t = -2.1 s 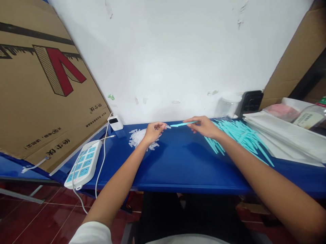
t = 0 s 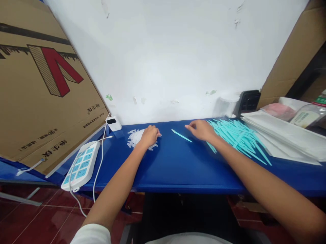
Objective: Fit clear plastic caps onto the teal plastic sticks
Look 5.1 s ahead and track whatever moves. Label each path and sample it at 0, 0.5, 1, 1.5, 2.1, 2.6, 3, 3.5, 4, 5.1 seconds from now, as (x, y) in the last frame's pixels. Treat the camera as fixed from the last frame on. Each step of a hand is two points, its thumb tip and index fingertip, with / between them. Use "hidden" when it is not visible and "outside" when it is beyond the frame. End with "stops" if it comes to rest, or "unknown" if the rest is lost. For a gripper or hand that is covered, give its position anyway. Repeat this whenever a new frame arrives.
teal plastic stick: hidden hidden (190, 132) (181, 128) (182, 130) (187, 129) (184, 136) stops
clear plastic cap: hidden (165, 125) (168, 128) (168, 126) (171, 129) (180, 127) (176, 131) (176, 131) hidden hidden
left hand: (162, 134)/(160, 136) (167, 127)/(168, 125) (168, 124)/(166, 127) (167, 124)/(165, 124) (173, 129)/(170, 130) (159, 134)/(156, 134) (157, 140)/(155, 139) (167, 132)/(168, 131) (169, 132)/(170, 132) (174, 132)/(174, 132)
right hand: (187, 126)/(191, 131) (202, 138)/(207, 138) (187, 130)/(189, 131) (180, 128)/(180, 131) (179, 129)/(179, 132) (187, 129)/(184, 128) (192, 122)/(191, 124) (208, 135)/(212, 134) unknown

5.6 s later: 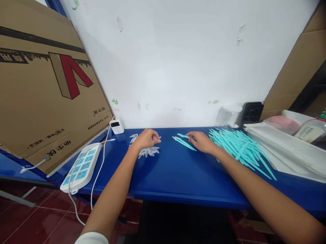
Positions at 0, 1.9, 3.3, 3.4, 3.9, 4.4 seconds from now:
teal plastic stick: hidden hidden (182, 145) (182, 145) (182, 142) (189, 140)
clear plastic cap: hidden (167, 145) (170, 145) (170, 144) (173, 142) hidden
left hand: (161, 141)/(159, 141) (167, 146)/(163, 147) (171, 144)/(169, 145) (172, 144)/(170, 144) (175, 142)/(173, 142) (159, 149)/(157, 146)

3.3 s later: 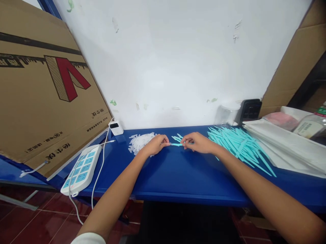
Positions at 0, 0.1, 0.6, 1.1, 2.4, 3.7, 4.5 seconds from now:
teal plastic stick: (181, 144) (181, 144) (181, 141) (188, 139) hidden hidden hidden
left hand: (170, 144)/(169, 144) (171, 143)/(169, 144) (174, 141)/(172, 141) (158, 149)/(157, 146) (165, 139)/(169, 138) (173, 135)/(171, 134) (163, 140)/(164, 140)
right hand: (184, 145)/(182, 147) (184, 145)/(182, 146) (183, 142)/(180, 144) (189, 138)/(185, 136) unknown

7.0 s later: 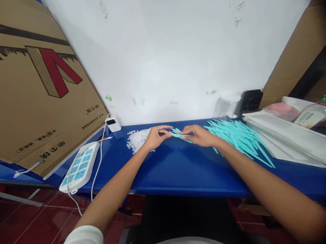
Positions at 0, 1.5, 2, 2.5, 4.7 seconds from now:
teal plastic stick: hidden (194, 121) (181, 128) (181, 128) hidden
right hand: (181, 138)/(176, 136) (193, 123)/(193, 123) (184, 128)/(183, 131) (185, 127)/(185, 128) (218, 125)/(222, 127)

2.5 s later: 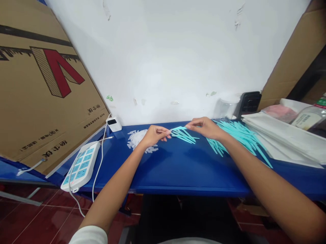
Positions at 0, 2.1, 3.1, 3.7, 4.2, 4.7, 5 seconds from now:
teal plastic stick: hidden hidden (183, 123) (186, 129) (180, 132) stops
left hand: (172, 132)/(171, 134) (170, 131)/(171, 131) (167, 126)/(166, 126) (169, 127)/(169, 128) stops
right hand: (186, 127)/(185, 129) (218, 126)/(222, 128) (193, 113)/(193, 117) (185, 126)/(184, 128) (178, 132)/(177, 132) stops

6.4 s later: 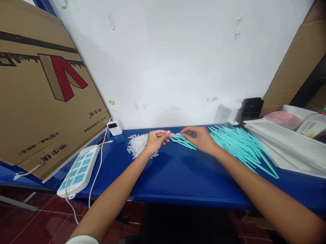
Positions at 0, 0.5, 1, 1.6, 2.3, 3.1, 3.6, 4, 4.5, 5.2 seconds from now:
teal plastic stick: hidden hidden hidden hidden hidden hidden (196, 128) (182, 134) (181, 136) (185, 132)
clear plastic cap: hidden hidden hidden hidden hidden (163, 134) (169, 133) (170, 133) (171, 136) (175, 129)
left hand: (171, 132)/(172, 135) (175, 135)/(174, 137) (169, 131)/(169, 133) (168, 133)/(167, 134) (157, 148)/(156, 145) (166, 134)/(164, 134) (168, 131)/(166, 133) (169, 132)/(168, 132) (174, 137)/(173, 137) (164, 132)/(164, 130)
right hand: (183, 134)/(181, 135) (180, 137)/(179, 137) (186, 134)/(187, 138) (182, 140)/(185, 144) (208, 124)/(209, 125) unknown

